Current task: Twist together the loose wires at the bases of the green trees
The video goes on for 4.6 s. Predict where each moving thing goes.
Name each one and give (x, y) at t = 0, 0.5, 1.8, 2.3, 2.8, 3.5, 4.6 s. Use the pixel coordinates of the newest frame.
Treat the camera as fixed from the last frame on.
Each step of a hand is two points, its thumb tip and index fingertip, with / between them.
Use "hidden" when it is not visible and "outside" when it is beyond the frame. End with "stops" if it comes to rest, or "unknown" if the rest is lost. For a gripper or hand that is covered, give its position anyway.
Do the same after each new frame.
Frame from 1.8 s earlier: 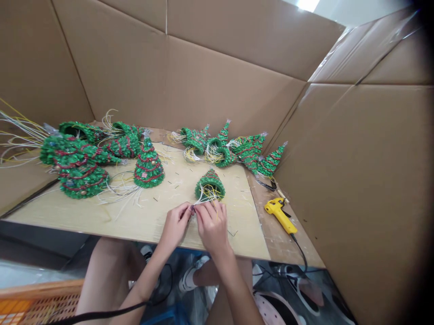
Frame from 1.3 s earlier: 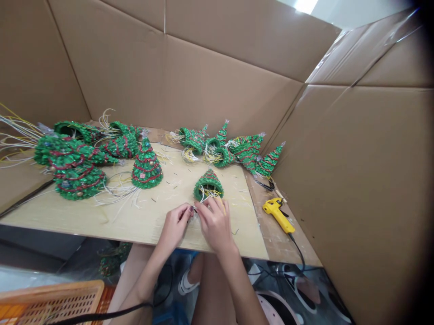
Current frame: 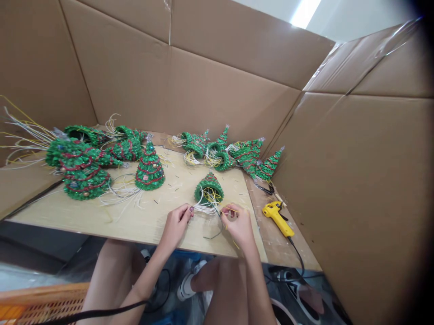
right hand: (225, 215)/(220, 215) (217, 213)/(214, 215) (201, 210)/(204, 210) (196, 209)/(202, 209) (196, 208)/(202, 208) (198, 208)/(202, 208) (193, 204)/(196, 209)

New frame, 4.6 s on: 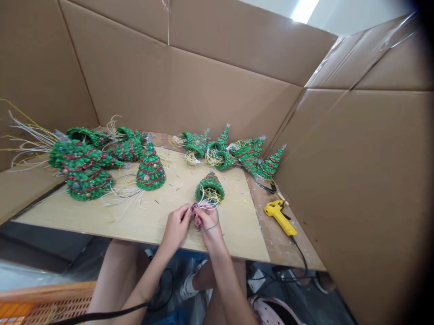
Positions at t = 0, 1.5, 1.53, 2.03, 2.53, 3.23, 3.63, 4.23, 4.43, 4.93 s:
left hand: (194, 208)/(192, 219) (198, 212)/(198, 222) (198, 212)/(198, 222) (197, 215)/(197, 223) (196, 213)/(197, 218) (193, 203)/(192, 211) (192, 202)/(194, 202) (191, 202)/(194, 202) (192, 206)/(192, 209) (198, 208)/(192, 212)
right hand: (193, 204)/(197, 209) (199, 206)/(201, 210) (199, 206)/(201, 209) (197, 207)/(200, 211) (202, 205)/(203, 208) (198, 202)/(195, 200) (198, 201)/(194, 202) (200, 202)/(197, 204) stops

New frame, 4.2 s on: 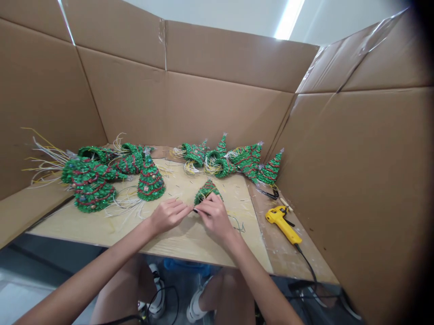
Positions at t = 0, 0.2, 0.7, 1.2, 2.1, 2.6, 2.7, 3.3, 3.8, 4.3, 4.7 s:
left hand: (188, 210)/(190, 210) (189, 214)/(189, 217) (193, 215)/(189, 220) (188, 209)/(190, 212) (191, 213)/(191, 216) (193, 214)/(189, 221) (191, 211)/(188, 217) (193, 208)/(191, 224) (192, 214)/(191, 222) (197, 210)/(196, 217) (199, 212)/(200, 213)
right hand: (196, 209)/(193, 212) (195, 212)/(191, 213) (195, 215)/(193, 214) (195, 207)/(190, 208) (198, 211)/(192, 211) (195, 212)/(191, 214) (196, 210)/(192, 213) (197, 214)/(193, 215) (199, 214)/(196, 214) (201, 210)/(197, 211) (206, 208)/(199, 206)

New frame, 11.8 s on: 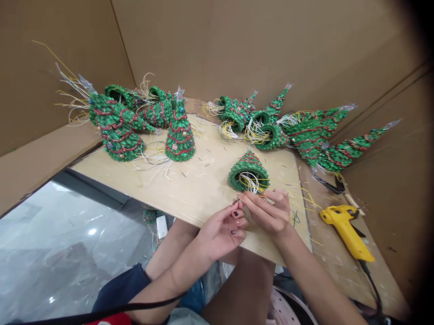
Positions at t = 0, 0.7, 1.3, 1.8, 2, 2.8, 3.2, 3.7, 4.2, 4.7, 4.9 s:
left hand: (238, 202)/(238, 205) (241, 203)/(240, 208) (240, 199)/(234, 209) (238, 197)/(235, 192) (238, 196)/(234, 198) (237, 201)/(243, 202) (239, 199)/(236, 195) (237, 205)/(241, 207) (242, 206)/(239, 208) (241, 205)/(237, 211) (246, 206)/(241, 211)

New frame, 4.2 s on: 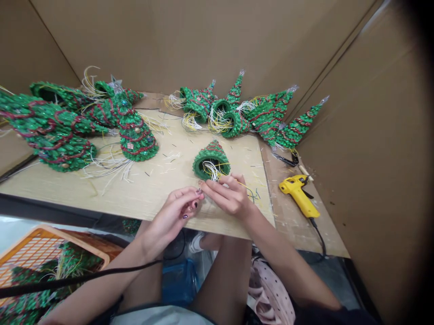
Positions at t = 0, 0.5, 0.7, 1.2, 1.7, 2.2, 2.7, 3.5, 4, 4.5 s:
left hand: (202, 193)/(201, 197) (201, 193)/(199, 200) (204, 193)/(202, 199) (204, 195)/(202, 199) (192, 196)/(193, 203) (194, 190)/(198, 193) (202, 188)/(197, 200) (198, 188)/(188, 195) (198, 190)/(193, 205) (201, 186)/(200, 191)

